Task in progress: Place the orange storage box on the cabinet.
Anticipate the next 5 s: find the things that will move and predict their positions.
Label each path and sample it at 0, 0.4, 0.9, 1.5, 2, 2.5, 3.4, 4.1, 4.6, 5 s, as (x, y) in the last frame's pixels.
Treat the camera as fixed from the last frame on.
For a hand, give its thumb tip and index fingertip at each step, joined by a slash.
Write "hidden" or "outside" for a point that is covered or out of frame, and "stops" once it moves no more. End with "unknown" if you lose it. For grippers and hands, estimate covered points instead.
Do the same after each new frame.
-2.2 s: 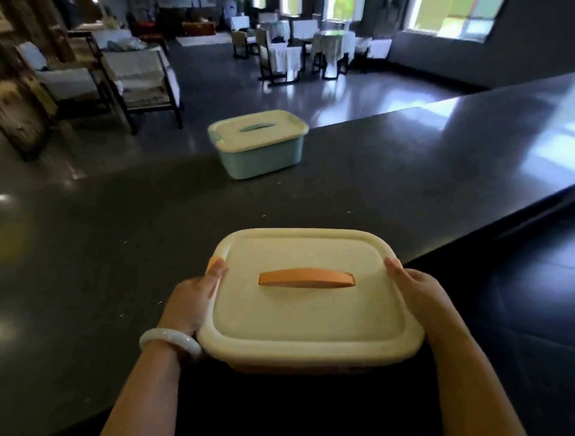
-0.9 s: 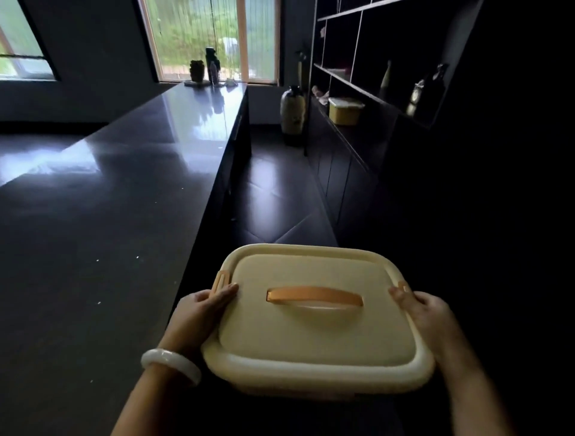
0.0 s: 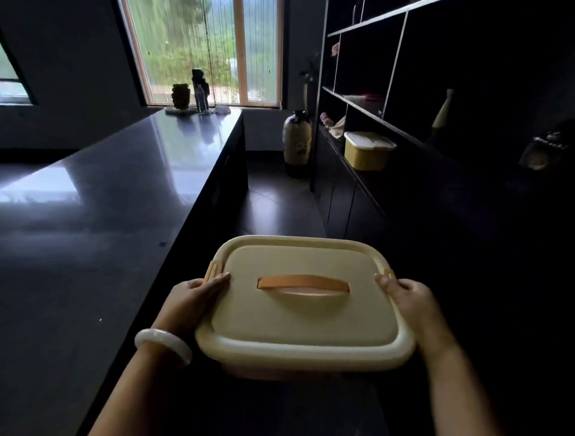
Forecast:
orange storage box: (305, 304) (317, 207) (337, 167) (358, 158) (375, 165) (381, 167) (379, 158) stops
left hand: (231, 274)/(228, 288) (275, 188)/(272, 203) (309, 152)/(305, 165) (344, 151)/(338, 157) (370, 156)/(364, 162) (375, 159)/(374, 163) (364, 159)/(368, 160) stops
right hand: (376, 276)/(377, 292) (365, 200)/(367, 214) (371, 167)/(373, 177) (390, 171)/(390, 172) (398, 181)/(411, 196) (403, 183)/(416, 198) (403, 176)/(408, 186) stops

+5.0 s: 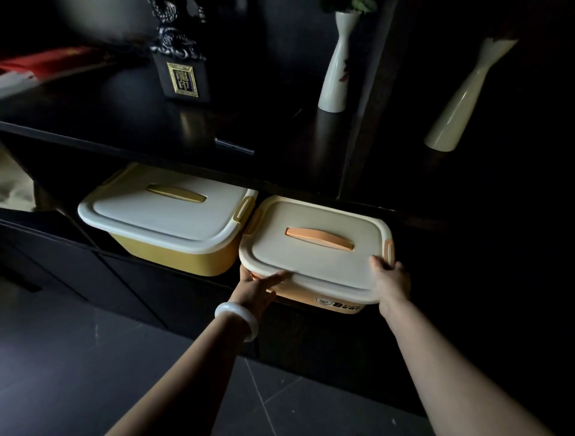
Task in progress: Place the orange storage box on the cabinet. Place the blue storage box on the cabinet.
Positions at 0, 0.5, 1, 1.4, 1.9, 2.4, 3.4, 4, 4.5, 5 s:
left hand: (287, 275)/(265, 253) (287, 274)/(266, 250) (290, 274)/(264, 258) (379, 327)/(357, 310) outside unknown
right hand: (373, 256)/(387, 264) (373, 256)/(390, 262) (372, 257)/(390, 263) (452, 324)/(455, 321) outside unknown

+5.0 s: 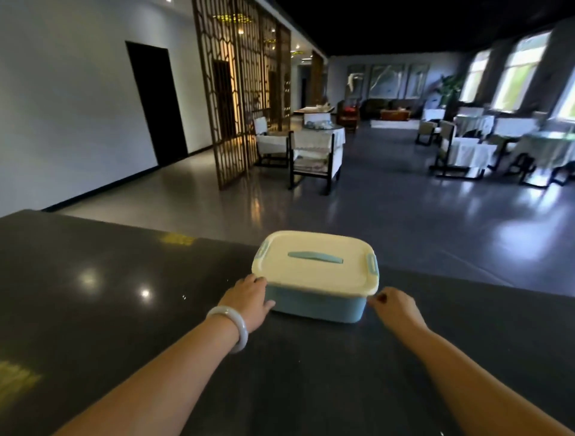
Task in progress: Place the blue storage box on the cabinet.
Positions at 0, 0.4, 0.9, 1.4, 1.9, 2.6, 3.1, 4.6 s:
blue storage box: (316, 274) (317, 275) (318, 289) (328, 377) outside hidden hidden hidden
left hand: (274, 297)/(266, 283) (271, 242)/(261, 237) (266, 251)/(262, 257) (255, 325)/(250, 321) outside unknown
right hand: (369, 297)/(376, 305) (371, 254)/(381, 260) (375, 269)/(379, 284) (413, 361)/(411, 383) outside unknown

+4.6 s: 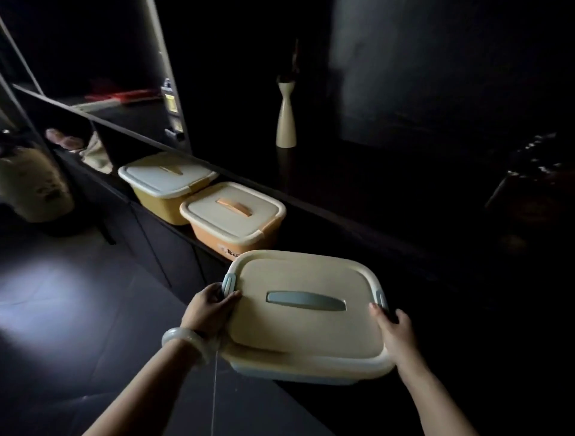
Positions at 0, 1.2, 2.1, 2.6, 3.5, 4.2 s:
blue storage box: (305, 316) (316, 272) (314, 264) (314, 263) (314, 263) (308, 261)
left hand: (240, 293)/(236, 294) (284, 282)/(279, 289) (288, 276)/(286, 274) (289, 273)/(282, 273) (291, 273)/(288, 275) (277, 293)/(271, 279)
right hand: (371, 306)/(393, 311) (380, 288)/(397, 306) (371, 287)/(394, 301) (372, 284)/(395, 298) (369, 281)/(391, 297) (352, 311)/(372, 314)

